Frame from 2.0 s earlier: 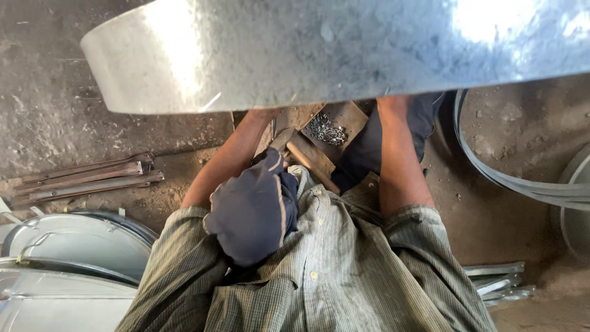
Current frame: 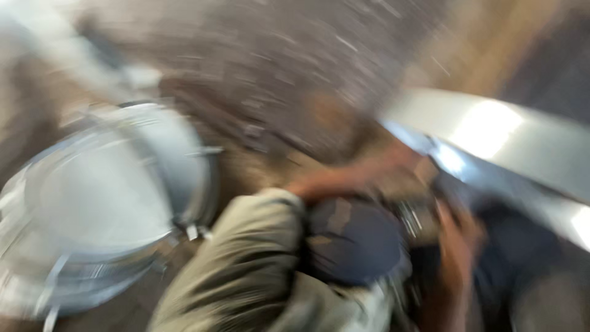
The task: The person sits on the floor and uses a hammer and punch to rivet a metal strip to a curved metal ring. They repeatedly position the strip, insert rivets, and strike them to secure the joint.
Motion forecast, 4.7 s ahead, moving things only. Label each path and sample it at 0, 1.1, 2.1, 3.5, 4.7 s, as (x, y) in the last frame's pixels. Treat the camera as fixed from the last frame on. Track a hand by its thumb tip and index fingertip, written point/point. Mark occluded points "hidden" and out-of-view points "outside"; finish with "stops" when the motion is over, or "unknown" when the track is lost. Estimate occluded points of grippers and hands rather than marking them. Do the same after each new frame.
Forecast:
galvanized metal ring: (498, 152) (507, 200) (510, 184) (475, 172) (540, 165)
wooden-handled hammer: (376, 222) (376, 222) (475, 223) (385, 222) (513, 223)
left hand: (431, 155)/(425, 146) (429, 163)/(430, 154) (432, 155)/(437, 145) (443, 154)/(436, 141) (436, 152)/(435, 140)
right hand: (442, 214)/(443, 206) (484, 181)/(487, 184) (466, 230)/(455, 236) (450, 179)/(467, 180) (479, 253)/(456, 260)

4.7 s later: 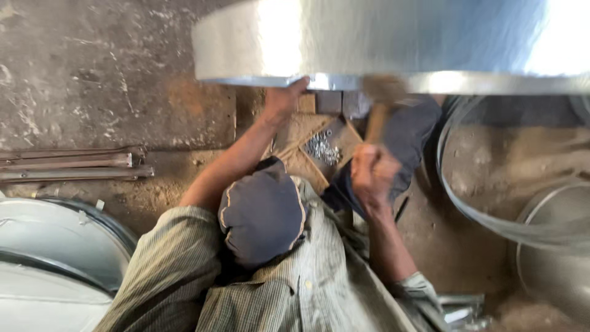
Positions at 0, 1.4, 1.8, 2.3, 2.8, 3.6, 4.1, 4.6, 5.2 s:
galvanized metal ring: (387, 44) (376, 80) (374, 79) (380, 81) (347, 69) (356, 75) (346, 62) (341, 71) (343, 81)
wooden-handled hammer: (380, 111) (457, 149) (450, 153) (315, 159) (301, 179) stops
small steel punch: hidden hidden hidden hidden (285, 134) (285, 134) (285, 134) (285, 134) (279, 121)
left hand: (307, 79)/(301, 69) (311, 78)/(299, 68) (310, 79)/(300, 68) (299, 78)/(288, 64) (287, 81)/(287, 76) (302, 71)/(291, 66) (296, 84)/(292, 81) (294, 110)/(287, 104) (269, 128)/(265, 120)
right hand: (372, 150)/(362, 167) (381, 160)/(370, 164) (392, 173)/(373, 163) (315, 192)/(316, 195) (333, 135)/(335, 132) (332, 91)/(338, 91) (348, 86)/(352, 89) (349, 86)/(354, 81) (344, 86)/(346, 94)

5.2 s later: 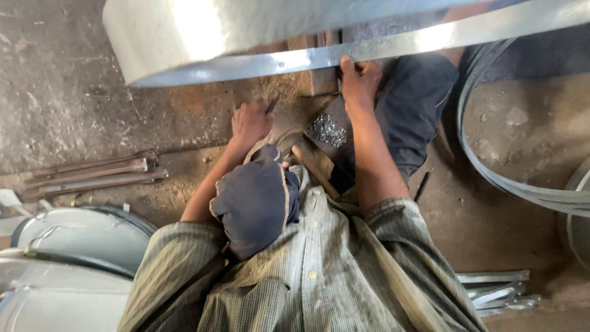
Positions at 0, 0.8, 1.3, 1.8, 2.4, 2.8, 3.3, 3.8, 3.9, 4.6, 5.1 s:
galvanized metal ring: (341, 53) (333, 33) (334, 41) (342, 46) (387, 40) (394, 40) (391, 39) (391, 37) (390, 38) (385, 38) (380, 38)
wooden-handled hammer: (306, 163) (306, 163) (306, 163) (306, 163) (349, 131) (545, 284) (568, 317) (579, 320) (561, 304) (340, 89) (337, 90)
small steel punch: (271, 107) (316, 63) hidden hidden (327, 51) (327, 54) (327, 55) (325, 53) (326, 54) (323, 53) (320, 54)
left hand: (271, 115)/(267, 108) (314, 65)/(317, 57) (311, 66)/(318, 52) (314, 67)/(322, 48) (332, 63)/(333, 46) (335, 60)/(332, 48) (333, 58)/(333, 45) (325, 55)/(331, 38) (331, 56)/(332, 39) (322, 53)/(325, 43) (323, 55)/(327, 44)
right hand: (343, 58)/(347, 66) (348, 59)/(354, 60) (346, 55)/(355, 52) (344, 80)/(349, 75) (344, 158)/(349, 165) (498, 220)/(461, 199) (542, 261)/(495, 249) (490, 232)/(468, 201) (423, 179)/(420, 170) (345, 115)/(347, 124) (345, 113)/(346, 120)

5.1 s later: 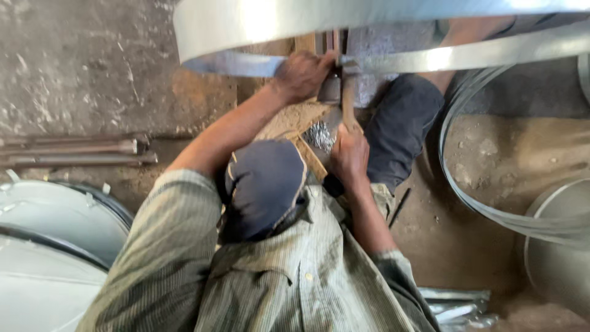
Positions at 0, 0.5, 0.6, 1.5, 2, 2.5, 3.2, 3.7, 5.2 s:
galvanized metal ring: (383, 63) (377, 65) (379, 65) (341, 53) (331, 70) (345, 56) (381, 51) (373, 64) (381, 48)
wooden-handled hammer: (348, 97) (305, 156) (308, 158) (304, 143) (304, 143) (304, 143) (304, 143) (304, 143) (360, 108)
left hand: (330, 69)/(334, 60) (323, 70)/(334, 53) (324, 70)/(332, 57) (283, 96)/(272, 76) (297, 72)/(296, 68) (299, 75)/(302, 75) (302, 72)/(305, 67) (310, 80)/(307, 66) (305, 67)/(301, 64)
right hand: (343, 125)/(342, 132) (299, 186)/(298, 188) (304, 182)/(306, 179) (394, 70)/(385, 80) (338, 134)/(335, 136) (337, 132)/(335, 131) (338, 85)/(341, 79) (336, 68)/(339, 56) (350, 126)/(350, 132)

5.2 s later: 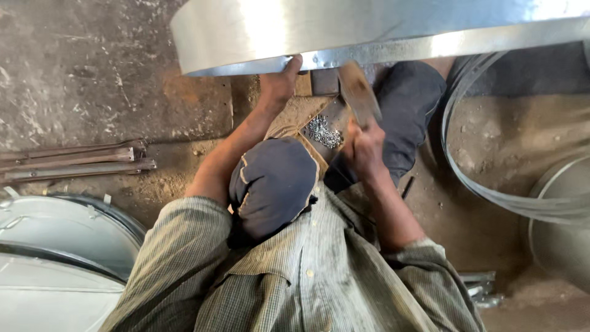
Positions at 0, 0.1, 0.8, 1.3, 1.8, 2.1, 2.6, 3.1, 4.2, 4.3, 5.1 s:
galvanized metal ring: (378, 32) (381, 23) (375, 21) outside (344, 40) (349, 44) (365, 45) outside (407, 48) (412, 47) (406, 45)
wooden-handled hammer: (360, 101) (344, 80) (348, 83) (347, 102) (347, 117) (343, 121) (336, 128) (329, 135) (511, 223) (399, 106) (376, 100)
left hand: (299, 57)/(294, 55) (298, 55)/(293, 54) (298, 57)/(295, 51) (290, 60)/(283, 50) (293, 41)/(279, 40) (296, 44)/(283, 43) (295, 47)/(283, 43) (294, 52)/(289, 42) (298, 53)/(287, 53) (299, 53)/(288, 52) (296, 39)/(284, 36)
right hand: (350, 119)/(349, 124) (347, 111)/(348, 118) (346, 116)/(347, 129) (302, 162)/(306, 162) (314, 68)/(330, 62) (322, 78)/(331, 76) (316, 154)/(314, 144) (326, 153)/(329, 151) (411, 162)/(403, 150) (359, 127)/(362, 126) (361, 133)/(360, 141)

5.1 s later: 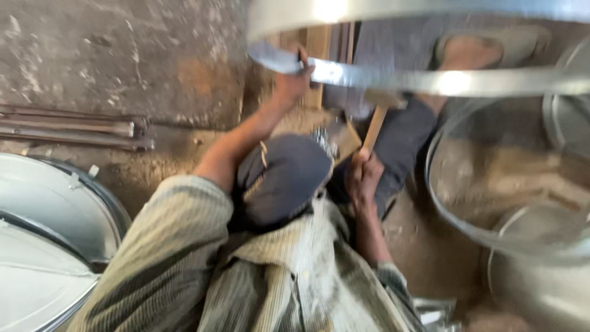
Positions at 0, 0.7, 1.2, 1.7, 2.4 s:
galvanized metal ring: (410, 81) (415, 81) (344, 76) (523, 140) (491, 241)
wooden-handled hammer: (376, 124) (352, 118) (305, 160) (384, 205) (384, 205)
left hand: (315, 56)/(305, 51) (314, 65)/(305, 56) (274, 46)/(269, 26) (507, 96)/outside (367, 98)/(388, 83)
right hand: (359, 151)/(356, 159) (343, 147)/(341, 158) (314, 174)/(321, 171) (510, 199)/(540, 187) outside

